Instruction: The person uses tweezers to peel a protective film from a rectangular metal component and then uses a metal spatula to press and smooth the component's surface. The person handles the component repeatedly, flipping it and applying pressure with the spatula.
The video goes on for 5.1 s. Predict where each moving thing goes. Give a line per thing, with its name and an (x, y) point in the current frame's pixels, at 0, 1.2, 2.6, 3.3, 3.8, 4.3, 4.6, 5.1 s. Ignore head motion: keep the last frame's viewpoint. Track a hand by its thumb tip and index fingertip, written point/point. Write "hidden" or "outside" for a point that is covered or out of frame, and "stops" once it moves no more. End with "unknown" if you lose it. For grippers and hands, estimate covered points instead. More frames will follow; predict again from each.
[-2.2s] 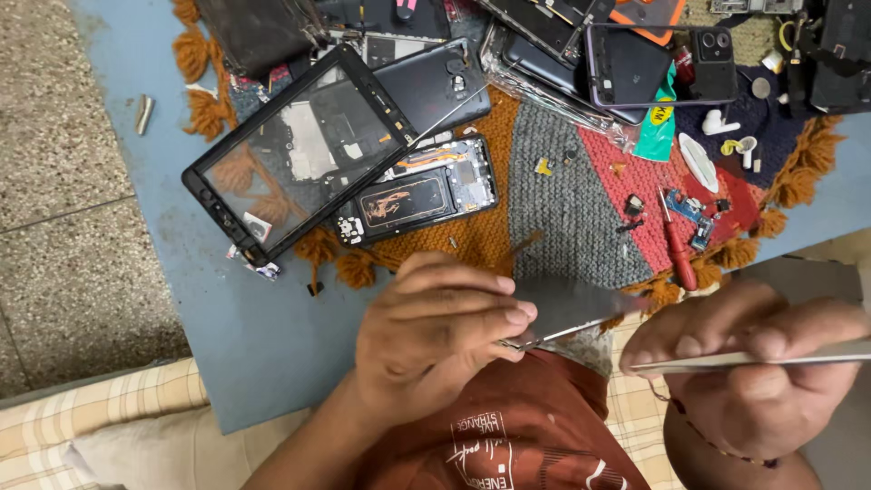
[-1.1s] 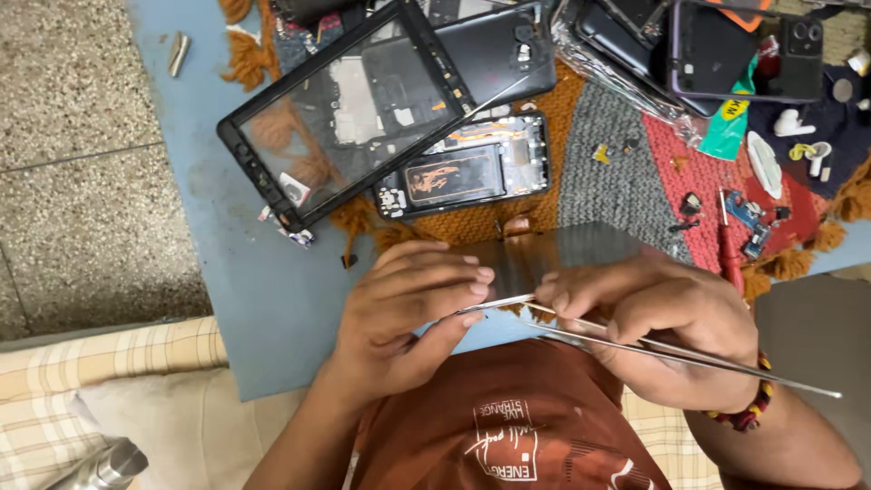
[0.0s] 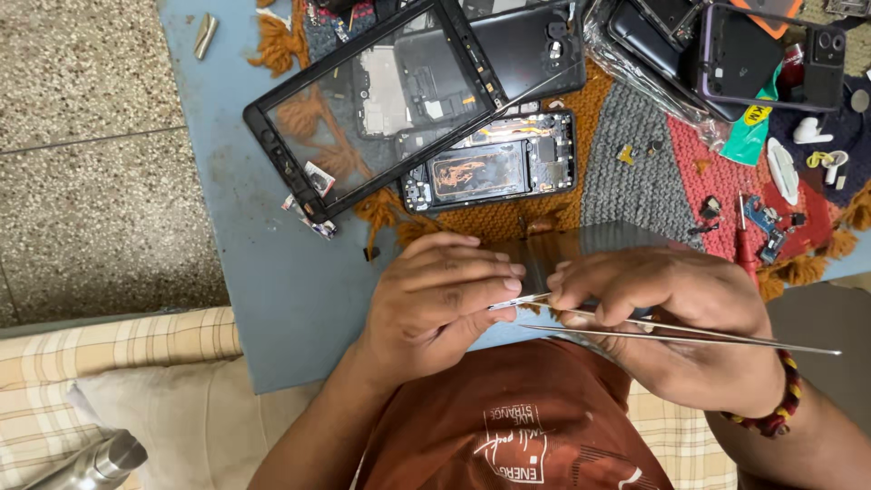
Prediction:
rectangular metal-backed LCD panel: (565, 263) (563, 259) (554, 261) (556, 271) (597, 266) (560, 272) (572, 268) (582, 264)
long steel tweezers: (680, 333) (679, 341) (764, 275) (640, 367) (697, 345) (706, 350) (782, 408) (804, 399)
left hand: (515, 320)/(512, 291) (512, 307)/(510, 281) (513, 307)/(512, 285) (532, 335)/(530, 302) (578, 388)/(592, 350) (602, 370)/(606, 338) (626, 378)/(623, 342) (591, 369)/(586, 327)
right hand: (607, 327)/(607, 321) (586, 320)/(593, 316) (689, 291)/(718, 278) (604, 315)/(592, 283) (624, 274)/(638, 268) (609, 293)/(610, 258) (641, 348)/(669, 314) (656, 341)/(675, 303)

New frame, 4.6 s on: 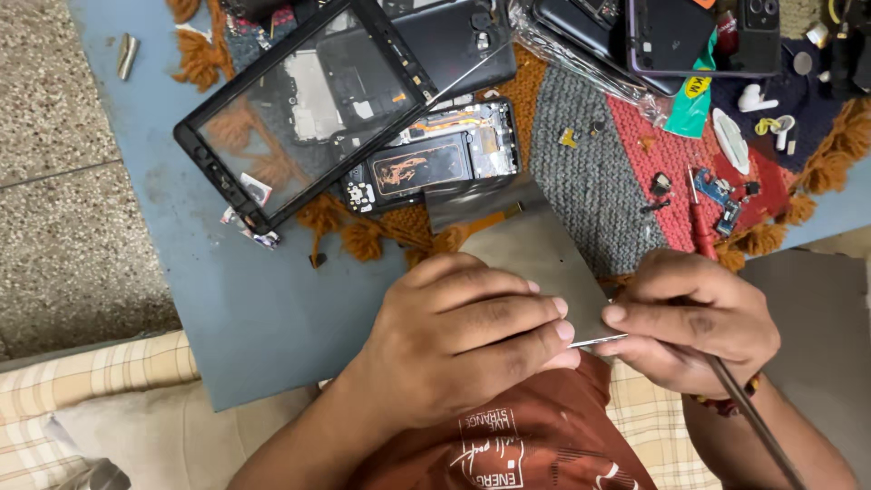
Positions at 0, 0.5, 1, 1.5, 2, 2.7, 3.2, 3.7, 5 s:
rectangular metal-backed LCD panel: (520, 265) (530, 260) (558, 285) (521, 274) (570, 269) (559, 297) (559, 299) (558, 311) (557, 326)
long steel tweezers: (735, 392) (758, 381) (779, 367) (752, 239) (679, 230) (700, 276) (688, 286) (680, 289) (691, 351)
left hand: (572, 374)/(563, 338) (542, 366)/(526, 326) (571, 384)/(565, 361) (653, 386)/(648, 328) (563, 270)/(563, 244) (546, 291)/(544, 265) (544, 289)/(547, 271) (543, 312)/(544, 295) (548, 334)/(549, 312)
right hand: (598, 340)/(621, 304) (613, 332)/(629, 292) (667, 327)/(685, 291) (642, 260)/(647, 231) (600, 252)/(592, 229) (651, 281)/(667, 269) (618, 286)/(636, 275) (594, 298)/(629, 279) (584, 336)/(601, 331)

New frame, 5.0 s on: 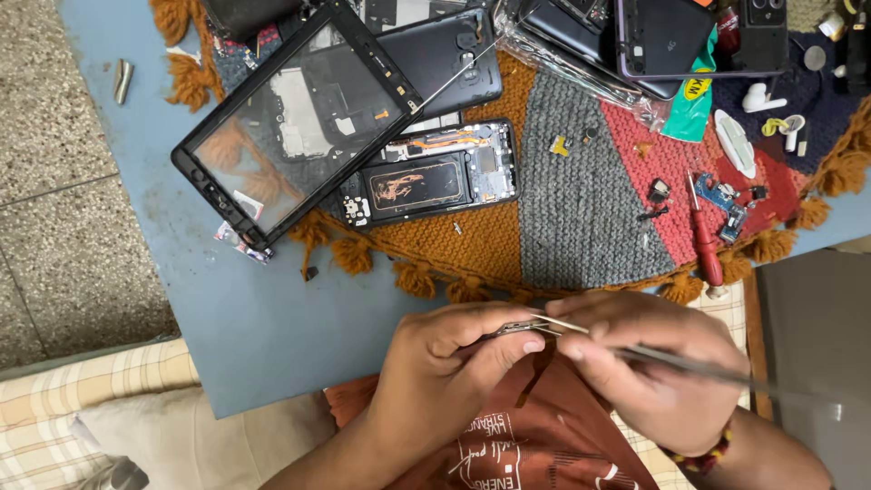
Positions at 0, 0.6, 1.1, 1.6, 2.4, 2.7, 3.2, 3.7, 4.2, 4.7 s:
rectangular metal-backed LCD panel: (542, 335) (540, 332) (539, 325) (543, 331) (540, 332) (535, 324) (536, 325) (548, 330) (543, 346) (550, 365)
long steel tweezers: (680, 363) (677, 348) (609, 410) (670, 321) (653, 404) (592, 404) (587, 407) (654, 356) (650, 388) (666, 388)
left hand: (531, 343)/(533, 320) (529, 339)/(535, 319) (519, 337)/(529, 313) (530, 343)/(540, 321) (527, 344)/(537, 322) (518, 338)/(527, 314) (518, 337)/(526, 314) (525, 345)/(532, 321) (522, 358)/(533, 340) (529, 383)/(547, 347)
right hand: (570, 345)/(586, 340) (577, 339)/(604, 324) (546, 371)/(557, 344) (579, 333)/(607, 318) (550, 373)/(569, 350) (536, 383)/(553, 366) (536, 384)/(550, 375) (627, 339)/(609, 289) (562, 354)/(561, 333) (573, 370)/(578, 353)

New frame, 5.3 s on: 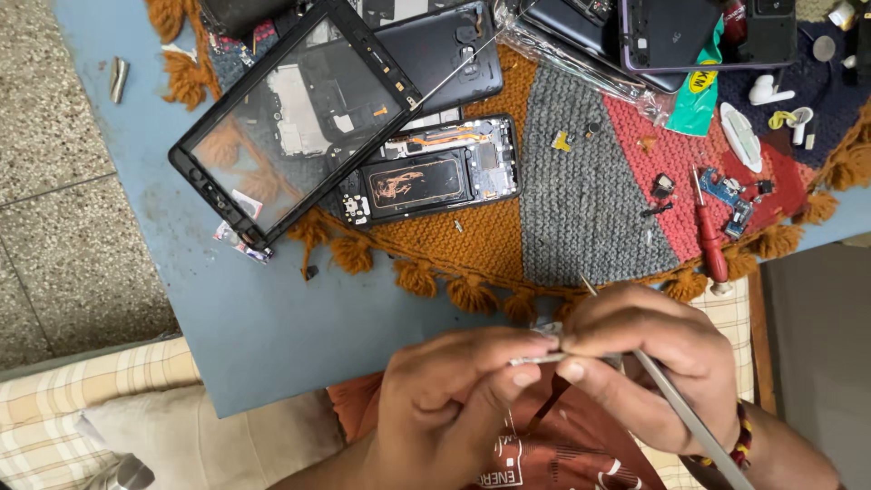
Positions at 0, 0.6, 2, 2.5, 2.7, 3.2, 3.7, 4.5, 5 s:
rectangular metal-backed LCD panel: (551, 358) (546, 349) (543, 340) (538, 337) (537, 330) (537, 333) (530, 325) (556, 347) (555, 360)
long steel tweezers: (667, 387) (697, 396) (619, 414) (635, 413) (590, 407) (581, 411) (635, 385) (655, 400) (726, 406)
left hand: (523, 374)/(540, 349) (518, 357)/(532, 329) (520, 352)/(531, 322) (516, 349)/(524, 320) (517, 347)/(521, 318) (513, 349)/(522, 323) (493, 333)/(502, 308) (517, 360)/(533, 343) (487, 370)/(505, 349)
right hand: (574, 365)/(574, 351) (601, 374)/(642, 353) (574, 396)/(571, 349) (564, 401)/(563, 376) (529, 395)/(562, 386) (544, 386)/(539, 378) (586, 332)/(570, 307) (565, 359)/(571, 338) (617, 380)/(623, 346)

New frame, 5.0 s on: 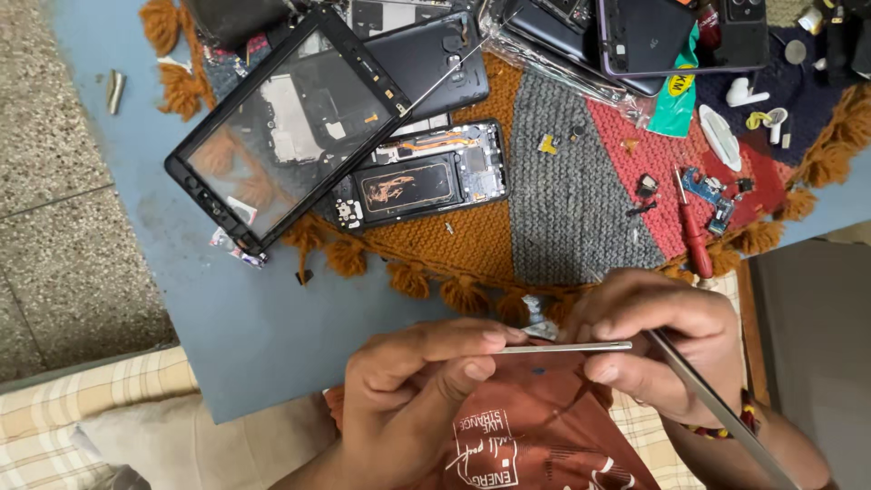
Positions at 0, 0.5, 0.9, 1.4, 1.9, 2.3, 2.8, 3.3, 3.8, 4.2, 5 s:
rectangular metal-backed LCD panel: (544, 357) (626, 344) (530, 239) (521, 256) (530, 247) (523, 245) (511, 263) (510, 301) (545, 252) (509, 275) (505, 272)
long steel tweezers: (708, 395) (837, 405) (565, 346) (648, 299) (640, 296) (649, 289) (696, 329) (646, 363) (715, 244) (652, 247) (633, 265)
left hand: (478, 368)/(496, 347) (467, 340)/(466, 292) (471, 292)/(491, 287) (447, 274)/(464, 285) (467, 302)/(476, 273) (488, 335)/(485, 277) (473, 339)/(465, 266) (436, 362)/(445, 280) (454, 289)/(425, 227) (442, 285)/(413, 234) (466, 311)/(470, 293)
right hand: (605, 374)/(609, 341) (671, 420)/(732, 392) (549, 343)/(539, 322) (603, 276)/(601, 259) (602, 263)/(598, 259) (620, 264)/(615, 251) (673, 269)/(691, 258) (601, 329)/(596, 308) (612, 248)/(597, 229) (590, 235)/(577, 204) (617, 231)/(625, 214)

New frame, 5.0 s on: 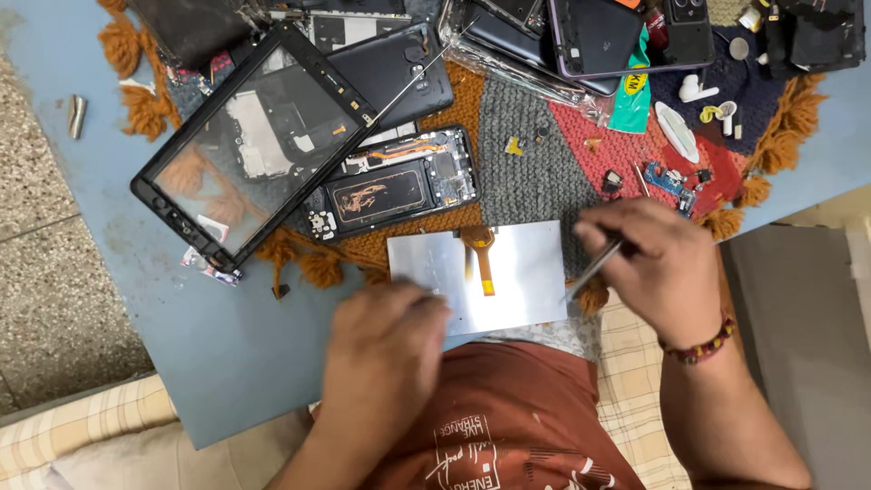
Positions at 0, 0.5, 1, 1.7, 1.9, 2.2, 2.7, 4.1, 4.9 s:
long steel tweezers: (599, 264) (668, 292) (579, 297) (565, 297) (562, 298) (563, 296) (559, 299) (554, 300) (564, 299)
left hand: (441, 320)/(443, 302) (497, 307)/(487, 254) (519, 344)/(493, 253) (509, 345)/(490, 252) stops
right hand: (582, 232)/(588, 215) (658, 255)/(613, 266) (531, 277)/(549, 275) (512, 275)/(530, 274) stops

